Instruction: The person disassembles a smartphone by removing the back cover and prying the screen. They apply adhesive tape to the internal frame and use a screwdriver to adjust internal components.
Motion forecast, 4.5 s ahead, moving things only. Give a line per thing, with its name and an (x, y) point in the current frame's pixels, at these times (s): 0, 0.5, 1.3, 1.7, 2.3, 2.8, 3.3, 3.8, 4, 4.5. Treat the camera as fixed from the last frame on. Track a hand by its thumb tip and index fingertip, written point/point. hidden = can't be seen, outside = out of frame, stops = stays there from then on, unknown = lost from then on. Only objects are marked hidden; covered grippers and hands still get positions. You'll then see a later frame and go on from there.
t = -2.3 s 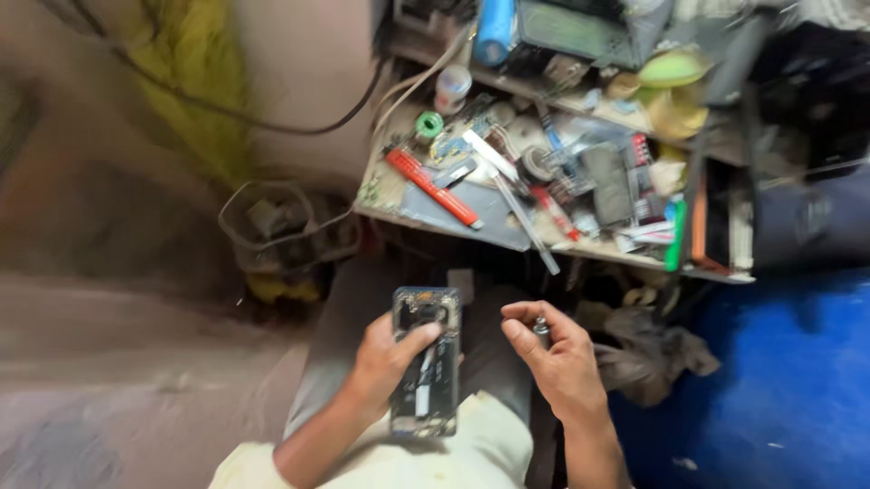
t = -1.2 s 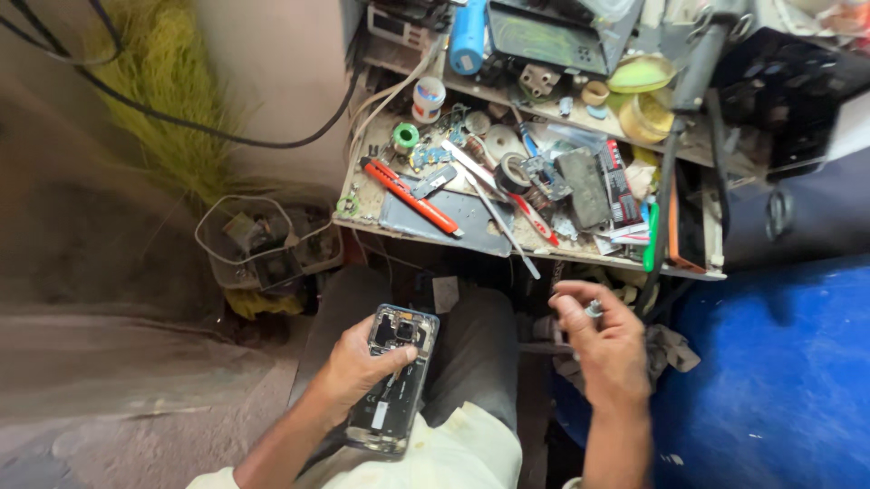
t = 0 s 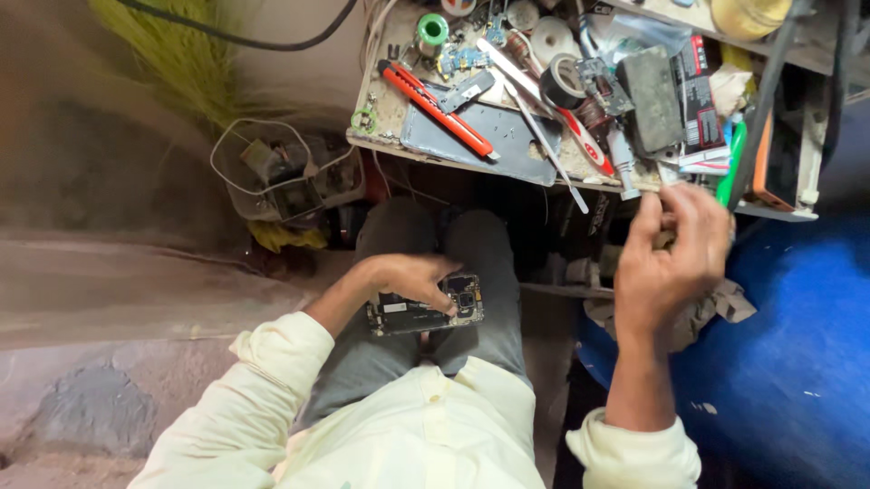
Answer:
blue smartphone without back cover: (426, 306) (443, 334) (445, 344) (444, 346) (455, 315) (412, 322) (411, 328) (409, 335) stops
left hand: (454, 316)/(464, 286) (473, 330)/(470, 304) (473, 325)/(465, 305) (471, 323)/(462, 300) (469, 343)/(475, 276) (385, 297)/(474, 274) (381, 304)/(477, 283) (377, 312)/(477, 292) stops
right hand: (650, 204)/(657, 197) (522, 318)/(503, 310) (515, 307)/(497, 295) (512, 306)/(495, 295) (512, 304)/(495, 288) (532, 300)/(510, 286) stops

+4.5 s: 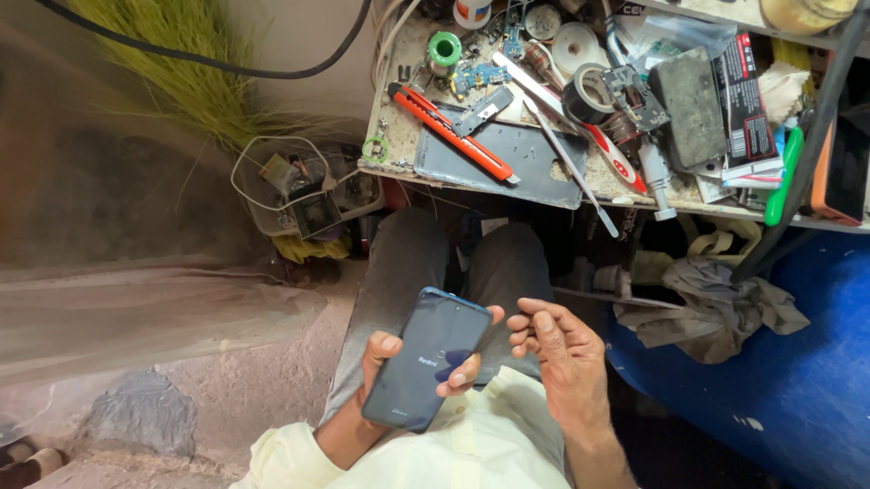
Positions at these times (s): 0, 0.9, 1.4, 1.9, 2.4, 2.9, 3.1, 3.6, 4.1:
blue smartphone without back cover: (427, 360) (429, 346) (417, 342) (412, 351) (412, 358) stops
orange utility knife: (453, 134) (453, 129) (458, 126) (557, 287) (535, 322) stops
left hand: (393, 342)/(496, 315) (401, 326)/(495, 297) (387, 323)/(484, 292) (381, 336)/(463, 313) (384, 346)/(440, 301) stops
right hand: (544, 320)/(524, 305) (492, 171)/(500, 153) (500, 179)/(486, 153) (500, 283)/(496, 263) (479, 310)/(470, 299) stops

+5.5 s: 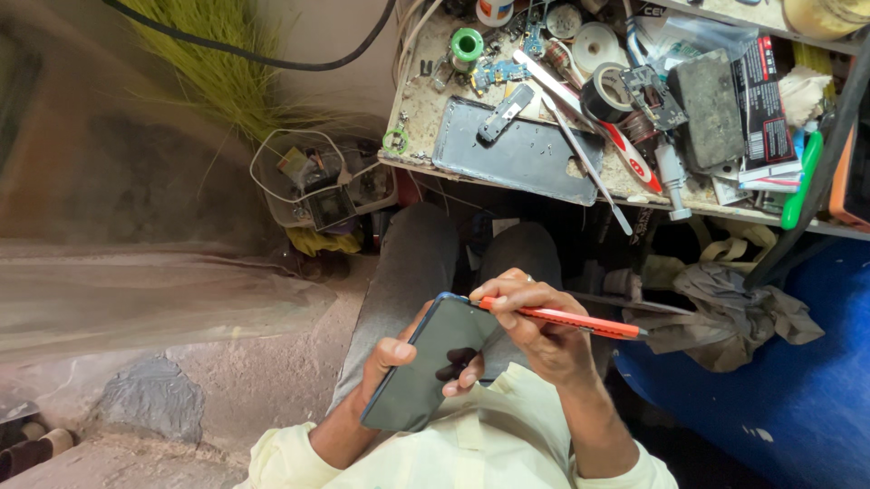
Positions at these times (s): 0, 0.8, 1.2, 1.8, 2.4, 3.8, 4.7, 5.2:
blue smartphone without back cover: (430, 363) (431, 364) (430, 364) (431, 364) (430, 361) (429, 361) (427, 368) (431, 384)
orange utility knife: (563, 319) (561, 304) (560, 298) (560, 293) (559, 301) (562, 321) (556, 296) (566, 317)
left hand: (406, 349)/(464, 305) (409, 353)/(465, 307) (408, 354)/(464, 309) (405, 354)/(466, 312) (406, 345)/(466, 306) (409, 347)/(463, 303) (404, 358)/(462, 315) (400, 396)/(464, 344)
right hand: (502, 317)/(497, 308) (503, 313)/(498, 305) (504, 313)/(501, 305) (510, 311)/(500, 300) (505, 310)/(500, 299) (498, 315)/(494, 308) (507, 315)/(499, 304) (529, 335)/(520, 325)

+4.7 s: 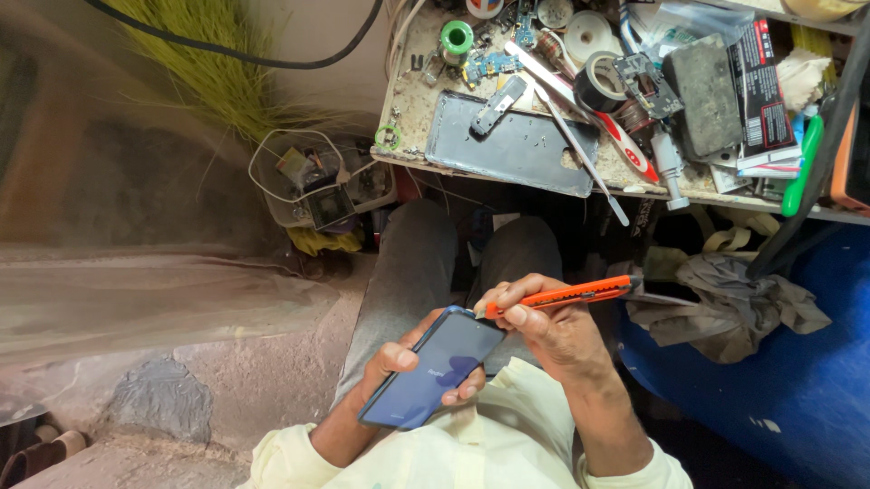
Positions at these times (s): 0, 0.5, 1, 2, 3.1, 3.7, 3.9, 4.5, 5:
blue smartphone without back cover: (432, 368) (436, 385) (432, 375) stops
orange utility knife: (561, 296) (572, 317) (565, 316) (560, 342) (561, 347) (560, 349) (560, 349) (552, 361) (555, 361)
left hand: (409, 358)/(467, 316) (405, 397)/(469, 344) (397, 372)/(462, 328) (402, 357)/(465, 324) (403, 355)/(466, 323) (404, 356)/(466, 324) stops
right hand: (512, 315)/(503, 304) (535, 335)/(525, 326) (518, 330)/(510, 319) (496, 333)/(491, 326) (492, 333)/(491, 326) stops

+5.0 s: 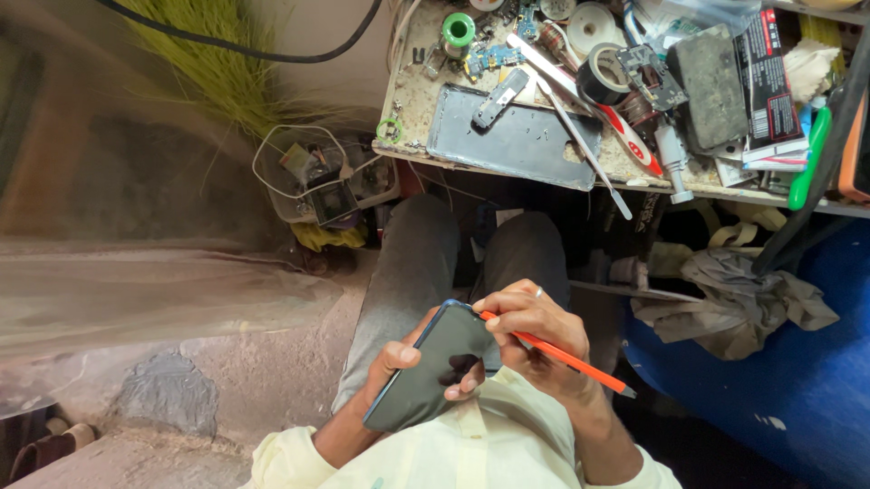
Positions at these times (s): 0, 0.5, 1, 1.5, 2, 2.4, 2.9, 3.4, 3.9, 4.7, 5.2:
blue smartphone without back cover: (428, 367) (429, 368) (428, 370) (429, 370) (431, 368) (429, 368) (430, 368) (430, 369) (428, 342) (414, 333) (430, 320)
orange utility knife: (557, 355) (561, 354) (565, 354) (562, 351) (568, 314) (571, 310) (566, 322) (559, 331) (583, 319) (581, 318) (500, 295)
left hand: (411, 353)/(467, 313) (406, 353)/(468, 323) (404, 356)/(468, 329) (406, 357)/(467, 321) (402, 354)/(475, 331) (397, 352)/(496, 336) (401, 354)/(477, 343) (404, 355)/(470, 335) (411, 290)/(455, 272) (383, 305)/(458, 260) (402, 308)/(428, 242)
right hand: (491, 330)/(495, 323) (496, 334)/(497, 327) (500, 337)/(496, 327) (491, 333)/(491, 325) (512, 318)/(507, 308) (526, 307)/(522, 294) (511, 324)/(508, 314) (499, 329)/(496, 322) (531, 309)/(528, 294) (536, 313)/(527, 300) (477, 323)/(458, 312)

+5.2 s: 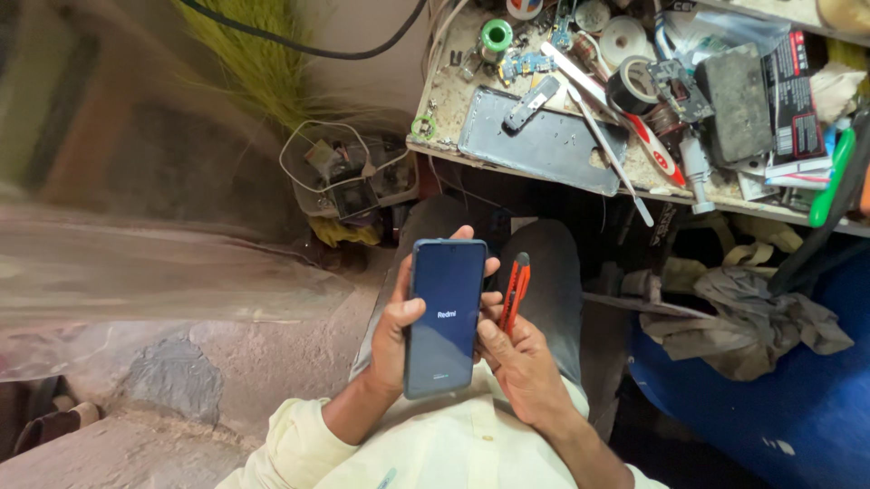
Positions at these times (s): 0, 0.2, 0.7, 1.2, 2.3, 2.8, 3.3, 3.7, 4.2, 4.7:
blue smartphone without back cover: (444, 318) (453, 314) (483, 316) (481, 343) stops
orange utility knife: (514, 299) (532, 298) (552, 280) (526, 296) (534, 306) (536, 309) (538, 302) (528, 292) (520, 288) (519, 287)
left hand: (420, 301)/(448, 240) (456, 315)/(457, 244) (503, 332)/(461, 253) (477, 308)/(472, 266) (472, 329)/(470, 320) (475, 329)/(475, 318) (475, 330)/(471, 317) (453, 333)/(482, 317) (447, 321)/(494, 312) (464, 322)/(488, 314)
right hand: (490, 325)/(471, 314) (494, 313)/(490, 312) (520, 299)/(518, 305) (512, 314)/(497, 308) (511, 323)/(497, 317) (508, 324)/(498, 319) (514, 316)/(500, 314) (508, 311)/(495, 306) stops

